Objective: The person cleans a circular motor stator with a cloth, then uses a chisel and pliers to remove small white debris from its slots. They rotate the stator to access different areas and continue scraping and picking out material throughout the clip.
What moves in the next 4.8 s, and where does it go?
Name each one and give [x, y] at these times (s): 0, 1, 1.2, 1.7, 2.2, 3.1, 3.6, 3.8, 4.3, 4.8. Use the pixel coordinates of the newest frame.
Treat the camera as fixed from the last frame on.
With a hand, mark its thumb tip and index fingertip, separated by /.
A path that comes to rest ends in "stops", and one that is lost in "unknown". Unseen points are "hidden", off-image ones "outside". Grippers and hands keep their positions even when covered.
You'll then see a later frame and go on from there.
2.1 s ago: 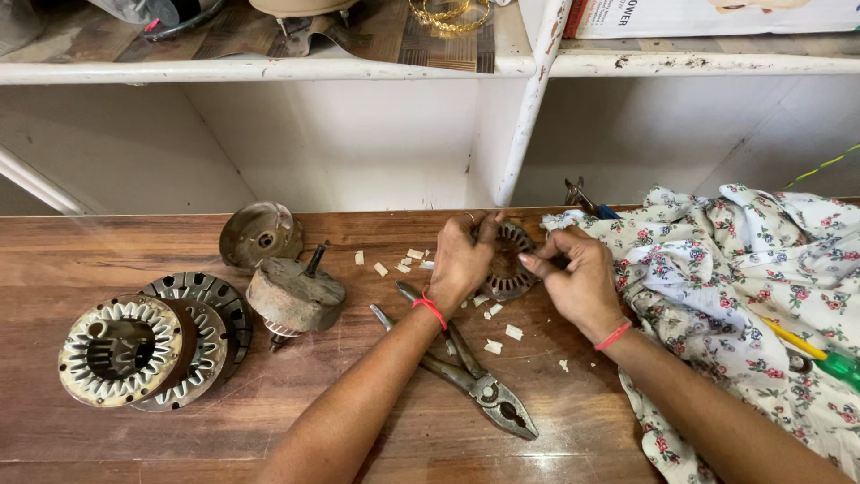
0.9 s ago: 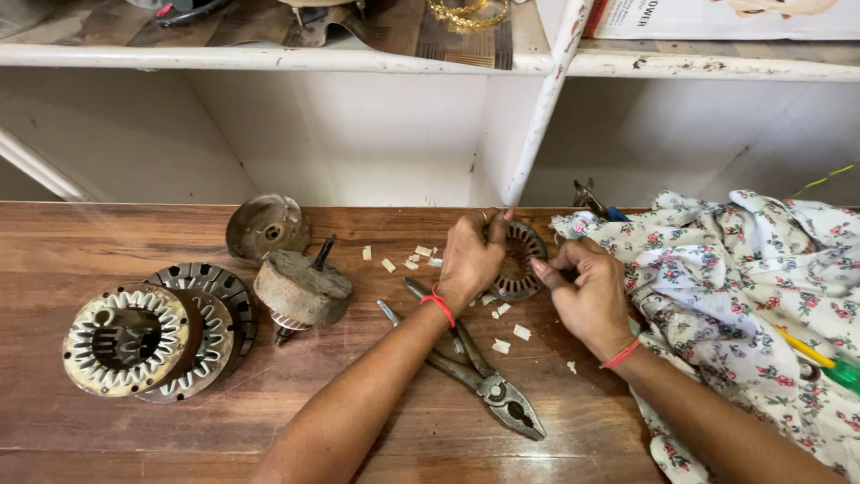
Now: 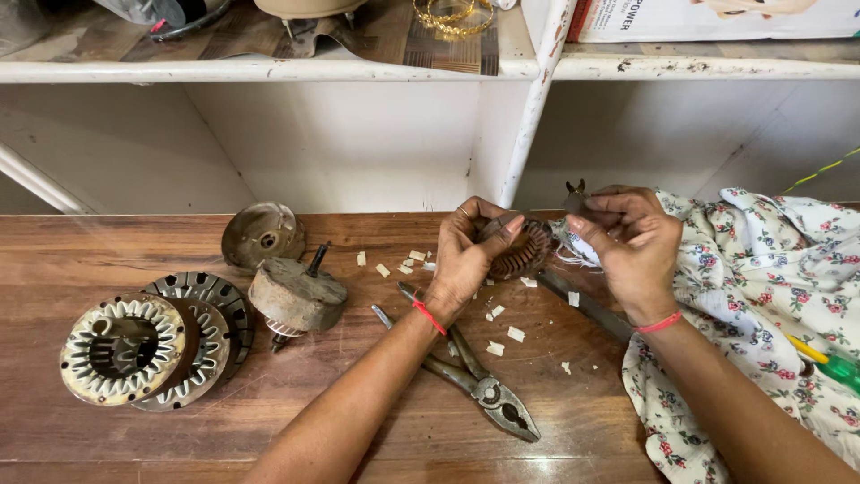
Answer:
dark brown sandpaper piece: [580, 208] [515, 254] hidden hidden hidden hidden [564, 241] [564, 239] hidden hidden
left hand: [518, 224]/[509, 220] [503, 233]/[533, 214] [520, 235]/[542, 221] [517, 228]/[538, 220] [515, 227]/[537, 222] [521, 230]/[543, 226] [519, 217]/[517, 208] [526, 209]/[518, 201] [536, 210]/[525, 211] [528, 212]/[523, 210]
right hand: [574, 219]/[590, 202] [537, 288]/[513, 270] [520, 292]/[504, 282] [522, 287]/[510, 269] [526, 293]/[513, 281] [545, 288]/[528, 279] [586, 237]/[574, 225] [580, 243]/[576, 239] [544, 290]/[516, 265] [546, 287]/[512, 264]

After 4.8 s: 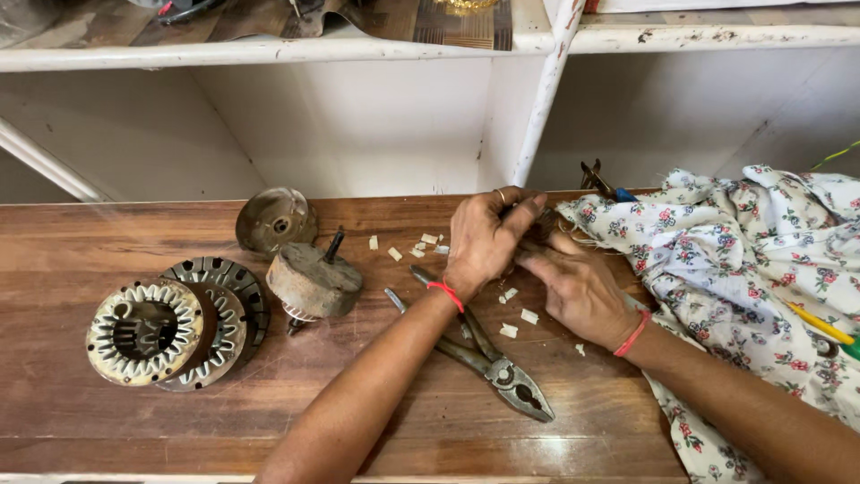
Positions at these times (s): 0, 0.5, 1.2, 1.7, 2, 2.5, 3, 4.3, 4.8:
small rusty slotted stator ring: [532, 230] [529, 226] [534, 223] [523, 240] [526, 231] [518, 234] [512, 236] [536, 234] [528, 243]
white floral cloth: [752, 288] [752, 288] [752, 288] [752, 288] [752, 288] [785, 302] [780, 298] [774, 308] [715, 315]
dark brown sandpaper piece: hidden hidden [544, 237] [570, 229] [537, 243] [555, 380] stops
left hand: [536, 205]/[531, 204] [531, 204]/[527, 204] [538, 207]/[521, 182] [522, 196]/[519, 196] [526, 199]/[521, 199] [526, 199]/[520, 191] [508, 191]/[515, 201] [541, 215]/[540, 205] [525, 205]/[524, 201]
right hand: [554, 281]/[520, 258] [546, 284]/[519, 253] [544, 267]/[534, 257] [586, 246]/[563, 225] [547, 277]/[522, 256] [621, 220]/[639, 187] [621, 228]/[649, 240] [561, 283]/[544, 275] [663, 191]/[651, 178]

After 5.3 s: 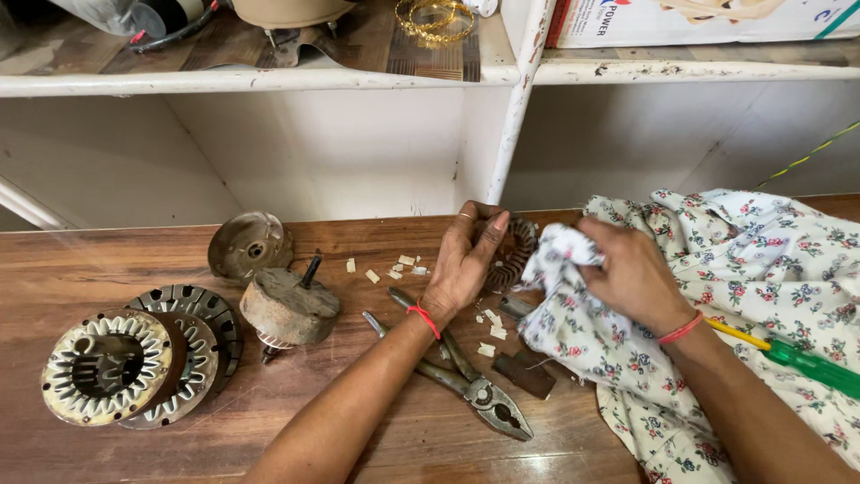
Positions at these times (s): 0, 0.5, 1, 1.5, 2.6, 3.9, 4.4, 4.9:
small rusty slotted stator ring: [508, 253] [490, 249] [494, 246] [478, 254] [523, 235] [516, 237] [487, 246] [506, 243]
left hand: [502, 218]/[495, 219] [495, 218]/[492, 212] [481, 212]/[487, 207] [483, 213]/[493, 212] [476, 233]/[480, 227] [502, 235]/[502, 207] [475, 225]/[458, 198] [494, 218]/[478, 182]
right hand: [579, 264]/[577, 247] [510, 274]/[508, 224] [590, 239]/[588, 229] [532, 295]/[521, 248] [491, 286]/[487, 251] [531, 292]/[520, 284] [589, 225]/[598, 224] [612, 220]/[623, 207]

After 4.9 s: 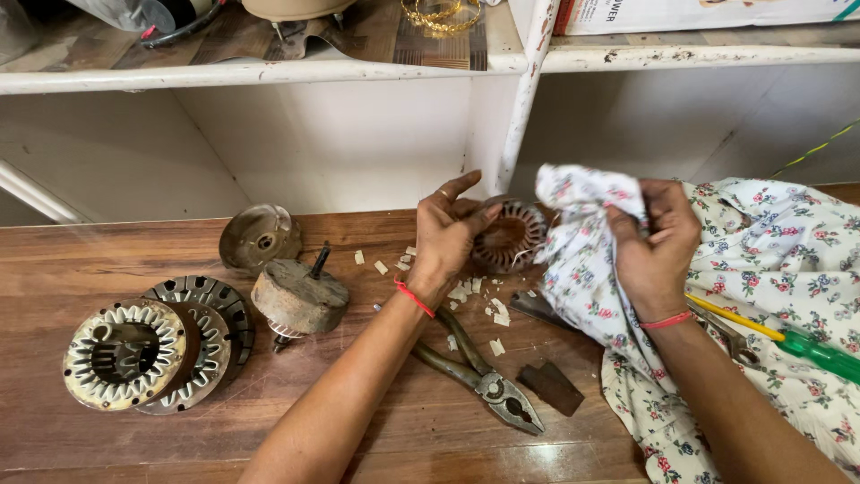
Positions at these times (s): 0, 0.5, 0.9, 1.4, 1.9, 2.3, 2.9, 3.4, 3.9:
small rusty slotted stator ring: [508, 235] [514, 262] [499, 255] [499, 267] [502, 273] [498, 272] [502, 263] [497, 245] [507, 231]
left hand: [495, 210]/[479, 175] [510, 231]/[491, 215] [501, 226]/[483, 192] [492, 227]/[494, 194] [487, 229]/[482, 199] [488, 221]/[484, 195] [502, 229]/[485, 190] [484, 212]/[466, 185] [472, 208]/[479, 192]
right hand: [613, 210]/[624, 196] [563, 252]/[547, 245] [578, 224]/[589, 207] [521, 238]/[518, 210] [534, 272]/[506, 234] [553, 269]/[544, 257] [542, 262]/[530, 221] [565, 278]/[545, 262] [495, 297]/[472, 261]

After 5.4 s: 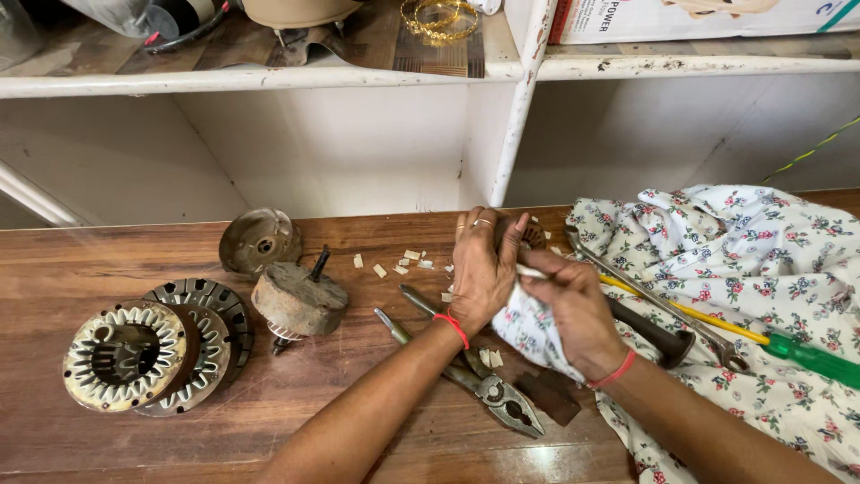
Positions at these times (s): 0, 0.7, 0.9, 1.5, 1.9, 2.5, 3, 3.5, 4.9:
small rusty slotted stator ring: [524, 238] [524, 244] [520, 241] [485, 242] [465, 237] [475, 247] [477, 239] [487, 254] [475, 240]
white floral cloth: [712, 298] [708, 302] [710, 298] [678, 304] [697, 308] [696, 291] stops
flat grey metal chisel blade: hidden hidden hidden [553, 329] [553, 329] [556, 327] [563, 331] [563, 331] [563, 343]
left hand: [521, 217]/[508, 223] [522, 224]/[510, 229] [518, 225]/[509, 226] [487, 214]/[480, 224] [459, 202]/[460, 218] [465, 217]/[468, 227] [472, 206]/[474, 219] [482, 211]/[476, 237] [448, 198]/[456, 221]
right hand: [521, 278]/[506, 257] [549, 296]/[535, 278] [548, 303]/[532, 299] [693, 242]/[691, 235] [751, 248]/[747, 246] [550, 346]/[560, 316] [493, 259]/[507, 251] [577, 207]/[588, 226] [551, 353]/[566, 327]

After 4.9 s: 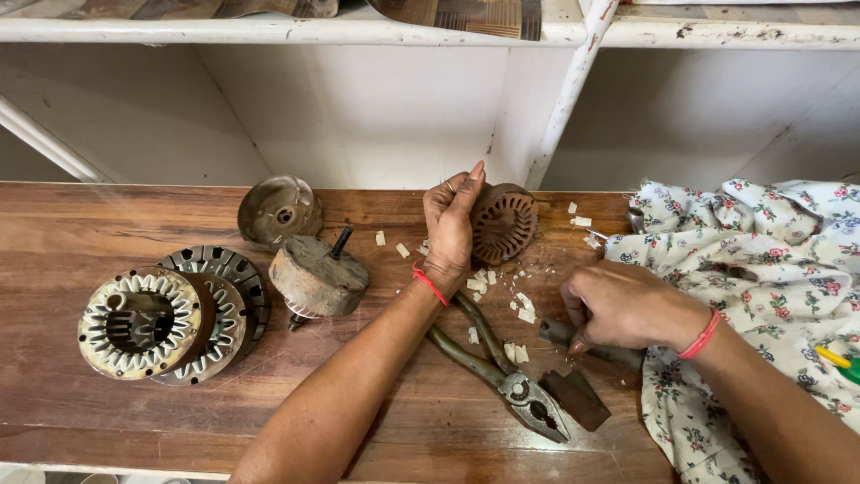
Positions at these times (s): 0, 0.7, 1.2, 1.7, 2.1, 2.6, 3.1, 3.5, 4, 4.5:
small rusty slotted stator ring: [503, 225] [514, 237] [515, 235] [502, 231] [522, 224] [538, 226] [535, 233] [534, 232] [540, 230] [533, 232]
flat grey metal chisel blade: [591, 344] [588, 265] [579, 229] [561, 247] [547, 245] [557, 249] [538, 260] [534, 260] [537, 263] [526, 256]
left hand: [477, 176]/[484, 202] [511, 194]/[508, 206] [513, 196]/[510, 208] [492, 187]/[488, 199] [531, 211]/[528, 205] [541, 205]/[564, 206] [538, 207]/[561, 207] [540, 205]/[561, 207] [537, 204]/[559, 207] [538, 206]/[555, 212]
right hand: [576, 354]/[595, 328] [580, 223]/[581, 193] [572, 229]/[579, 215] [593, 262]/[579, 237] [575, 269]/[548, 236] [570, 278]/[550, 242] [564, 292]/[547, 253] [564, 289]/[539, 254] [565, 296]/[539, 251] [558, 294]/[534, 259]

